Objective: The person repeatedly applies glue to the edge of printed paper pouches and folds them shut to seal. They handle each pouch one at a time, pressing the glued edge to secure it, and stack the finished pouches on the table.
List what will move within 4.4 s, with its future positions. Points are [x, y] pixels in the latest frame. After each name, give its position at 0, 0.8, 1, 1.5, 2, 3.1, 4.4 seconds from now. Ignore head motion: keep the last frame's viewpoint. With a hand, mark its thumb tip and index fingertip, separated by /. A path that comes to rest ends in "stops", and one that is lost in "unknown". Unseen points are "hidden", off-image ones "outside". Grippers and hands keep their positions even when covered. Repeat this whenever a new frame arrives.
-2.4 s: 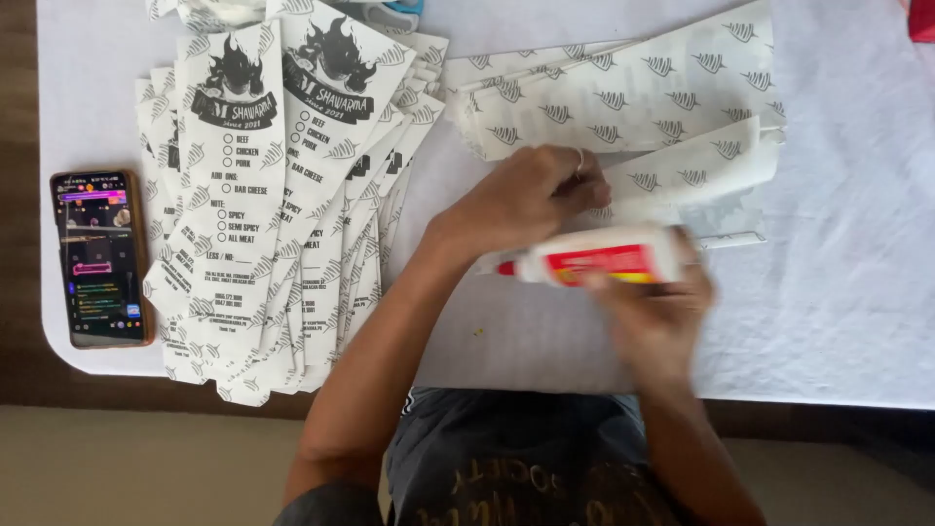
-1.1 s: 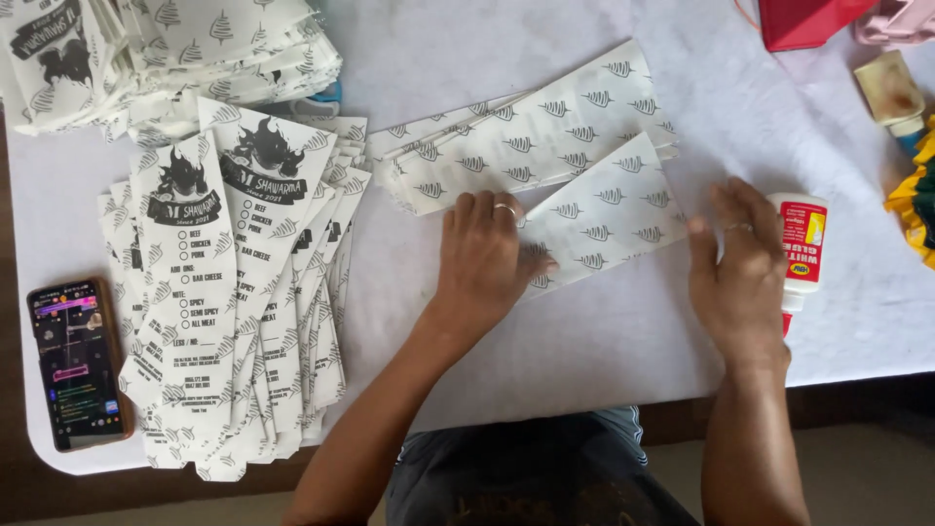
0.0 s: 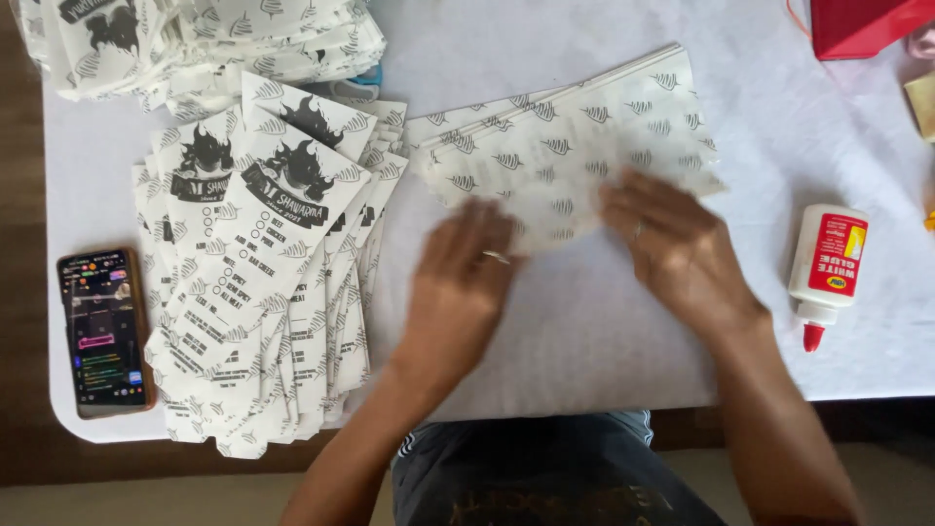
white glue bottle with red cap: [828, 266] [830, 265] [868, 261] [864, 260] [856, 261] [673, 248] [591, 264]
printed paper pouch: [577, 187] [586, 215] [585, 215] [586, 211] [584, 209] [603, 203] [590, 196]
left hand: [524, 253]/[508, 227] [512, 271]/[536, 269] [517, 267]/[541, 292] [503, 271]/[525, 282] [546, 275]/[529, 269] [534, 239]/[531, 249] [535, 222]/[537, 231]
right hand: [636, 214]/[602, 209] [797, 250]/[824, 254] [852, 253]/[877, 271] [854, 260]/[905, 221] [850, 264]/[868, 266] [645, 260]/[701, 255] [578, 274]/[631, 263]

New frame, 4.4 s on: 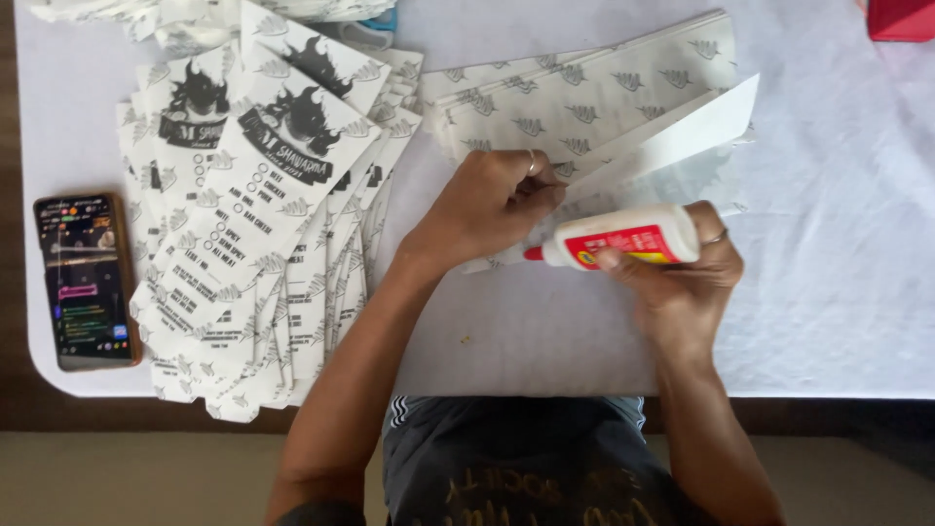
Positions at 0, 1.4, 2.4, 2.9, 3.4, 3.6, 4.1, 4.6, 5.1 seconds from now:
white glue bottle with red cap: [621, 241] [876, 229] [876, 229] [876, 229] [845, 240] [911, 245] [915, 252] [789, 251] [894, 254]
printed paper pouch: [621, 168] [613, 187] [298, 196] [276, 226] stops
printed paper pouch: hidden hidden [600, 144] [611, 199] [617, 196] [616, 195] [621, 195] [622, 199] [632, 202]
left hand: [558, 193]/[558, 203] [558, 219]/[534, 169] [377, 221]/[338, 201] [564, 235]/[553, 239] [556, 235]/[577, 226] [549, 237]/[577, 228] [566, 226]/[569, 231] [580, 222]/[565, 235] [572, 209]/[570, 217]
right hand: [598, 252]/[654, 244] [718, 233]/[777, 182] [666, 163]/[648, 155] [821, 218]/[809, 221] [828, 242]/[850, 226] [891, 254]/[907, 251] [896, 267]/[921, 250] [763, 263]/[822, 264] [864, 253]/outside

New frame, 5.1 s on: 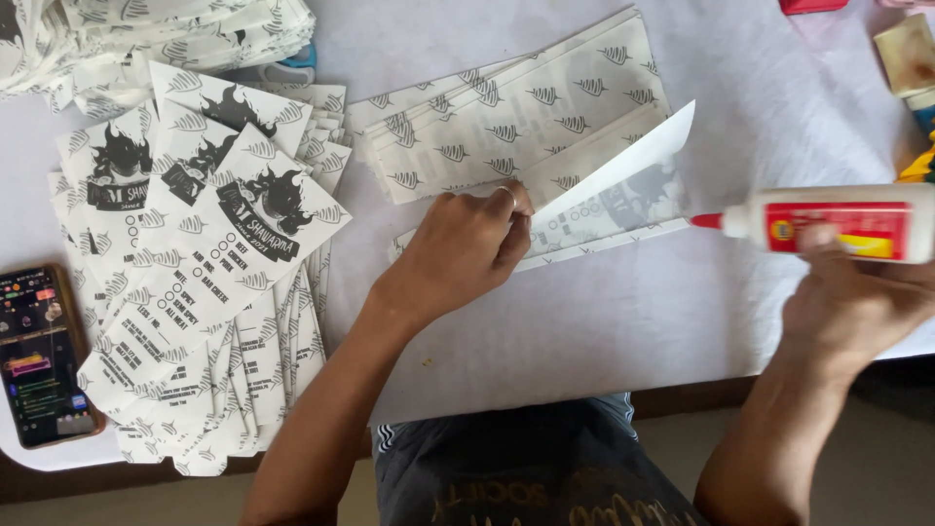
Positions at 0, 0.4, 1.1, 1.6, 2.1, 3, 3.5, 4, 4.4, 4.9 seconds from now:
white glue bottle with red cap: [833, 224] [812, 221] [537, 263] [828, 206] [823, 227] [823, 227] [823, 227] [823, 227] [818, 227] [835, 249]
printed paper pouch: [570, 205] [569, 207] [560, 190] [551, 204] [563, 202] [534, 193] [192, 221] [181, 224] stops
printed paper pouch: hidden hidden hidden hidden hidden [579, 237] [579, 237] [552, 200] stops
left hand: [513, 219]/[512, 227] [515, 213]/[516, 217] [517, 182]/[521, 186] [523, 278]/[541, 250] [518, 249]/[506, 264] [442, 225]/[446, 216] [215, 278]/[231, 288] [473, 264]/[484, 281] [471, 265]/[493, 276] [491, 227]/[468, 254]
right hand: [809, 225]/[876, 204] [791, 217]/[858, 243] [529, 279]/[570, 254] [853, 189]/[835, 210] [514, 336]/[546, 238] [637, 271]/[698, 202] [643, 266]/[699, 202] [854, 229]/[879, 212] [789, 226]/[828, 213] [863, 231]/[844, 262]

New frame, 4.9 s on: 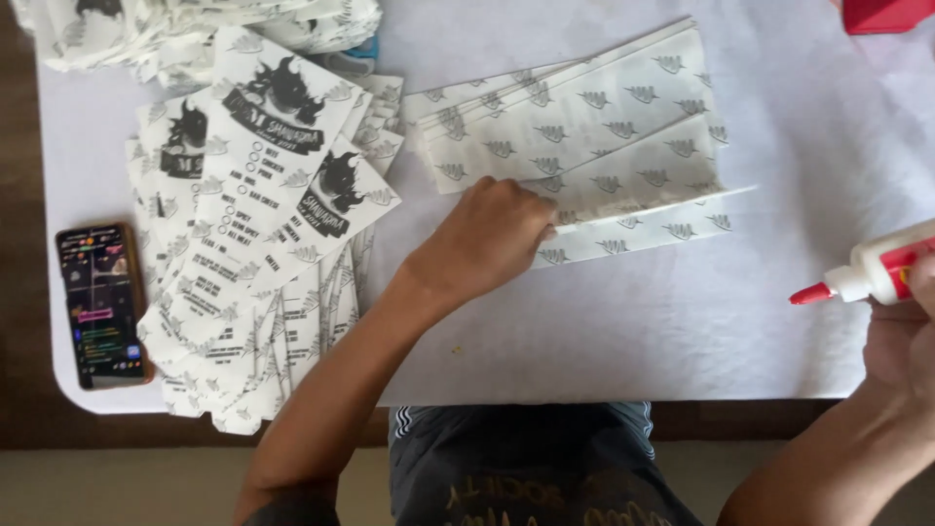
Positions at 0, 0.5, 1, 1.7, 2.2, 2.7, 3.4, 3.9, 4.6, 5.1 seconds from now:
white glue bottle with red cap: [891, 267] [861, 257] [770, 260] [861, 249] [847, 238] [607, 251] [854, 233] [847, 243] stops
printed paper pouch: [599, 205] [601, 199] [599, 198] [593, 203] [592, 207] [604, 194] [593, 204] [603, 201] [606, 174] [193, 227]
left hand: [533, 220]/[510, 244] [542, 263]/[518, 243] [525, 221]/[511, 245] [529, 214]/[534, 215] [533, 212]/[535, 216] [537, 199]/[533, 209] [541, 279]/[557, 251] [554, 252]/[532, 195] [489, 209]/[494, 203] [215, 282]/[221, 276]
right hand: [920, 254]/[895, 286] [929, 252]/[912, 244] [754, 264]/[811, 272] [845, 239]/[913, 232] [834, 233]/[893, 270] [596, 261]/[644, 250] [873, 221]/[862, 231] [539, 338]/[579, 248] [660, 284]/[732, 221] [664, 282]/[733, 224]

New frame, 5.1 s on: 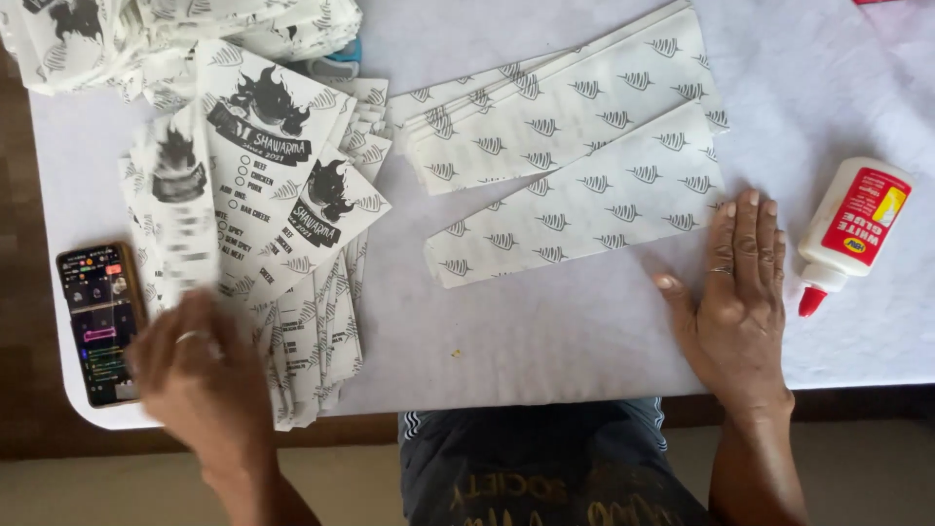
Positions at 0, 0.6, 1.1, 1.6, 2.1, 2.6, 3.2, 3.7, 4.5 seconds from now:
white glue bottle with red cap: [852, 225] [852, 225] [874, 217] [855, 231] [863, 235] [808, 238] [776, 229] [870, 219] [536, 259]
printed paper pouch: [178, 241] [189, 263] stops
printed paper pouch: [584, 205] [575, 201] [575, 198] [570, 200] [573, 199] [575, 197] [582, 191] [585, 192] [564, 179]
left hand: [206, 294]/[211, 288] [493, 253]/[505, 241] [486, 258]/[506, 243] [484, 251]/[505, 238] [491, 250]/[514, 232] [506, 237]/[502, 247] [499, 223]/[491, 232] [502, 225]/[494, 227] [496, 200]/[505, 198]
right hand: [660, 273]/[729, 209] [854, 227]/[924, 206] [895, 223]/[910, 199] [916, 233]/[908, 200] [917, 239]/outside [800, 249]/[853, 229] [760, 239]/[825, 236] [862, 211]/[894, 213] [536, 271]/[577, 248]

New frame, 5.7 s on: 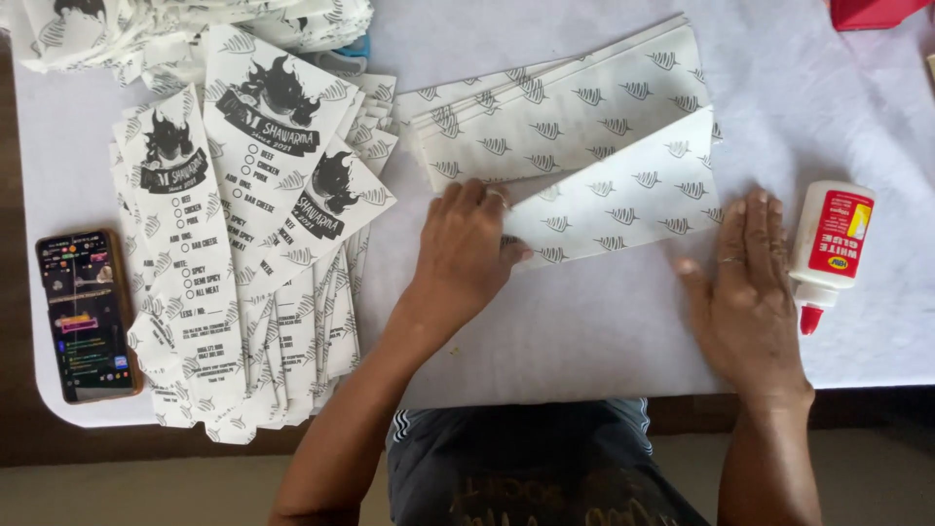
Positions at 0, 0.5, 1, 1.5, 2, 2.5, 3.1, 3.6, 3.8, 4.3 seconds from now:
printed paper pouch: [599, 202] [167, 191] [193, 238] stops
printed paper pouch: hidden [574, 128] [573, 122] [572, 121] [578, 213] [577, 211] stops
left hand: [522, 256]/[501, 212] [136, 338]/[142, 253] [542, 199]/[522, 167] [522, 161]/[527, 155] [534, 256]/[544, 237] [541, 269]/[533, 247] [506, 255]/[527, 249] [495, 257]/[527, 251] [494, 260]/[524, 259] [510, 253]/[538, 244]
right hand: [685, 265]/[737, 202] [824, 226]/[881, 199] [800, 219]/[843, 238] [797, 226]/[834, 238] [796, 230]/[837, 242] [800, 228]/[836, 234] stops

